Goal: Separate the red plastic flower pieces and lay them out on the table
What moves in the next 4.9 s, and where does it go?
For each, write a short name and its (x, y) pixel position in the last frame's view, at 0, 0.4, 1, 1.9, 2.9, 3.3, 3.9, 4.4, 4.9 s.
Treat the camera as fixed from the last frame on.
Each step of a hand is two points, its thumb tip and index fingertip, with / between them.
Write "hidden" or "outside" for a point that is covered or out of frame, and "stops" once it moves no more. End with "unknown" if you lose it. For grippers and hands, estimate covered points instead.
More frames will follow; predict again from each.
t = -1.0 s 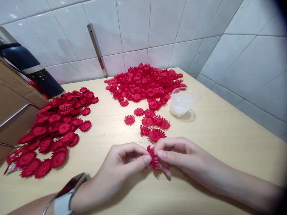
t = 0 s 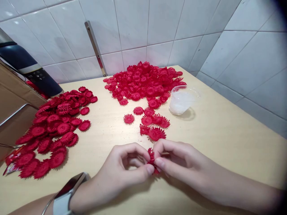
red plastic flower piece: (153, 161) (156, 160) (156, 159) (157, 159) (151, 147) (156, 137) (157, 137) (159, 137) (162, 137)
red plastic flower piece: hidden hidden hidden hidden hidden (144, 140) (144, 134) (144, 110) hidden
left hand: (158, 170)/(156, 167) (159, 170)/(159, 165) (162, 178)/(163, 168) (159, 171)/(161, 167) (146, 150)/(149, 159) (138, 145)/(139, 153) (138, 136)/(139, 143) (143, 108)/(145, 114) (146, 120)/(148, 125)
right hand: (152, 161)/(159, 171) (156, 160)/(161, 164) (156, 171)/(162, 166) (155, 166)/(162, 164) (163, 146)/(164, 153) (167, 136)/(168, 141) (172, 131)/(174, 136) (177, 137)/(178, 144) (168, 127)/(170, 132)

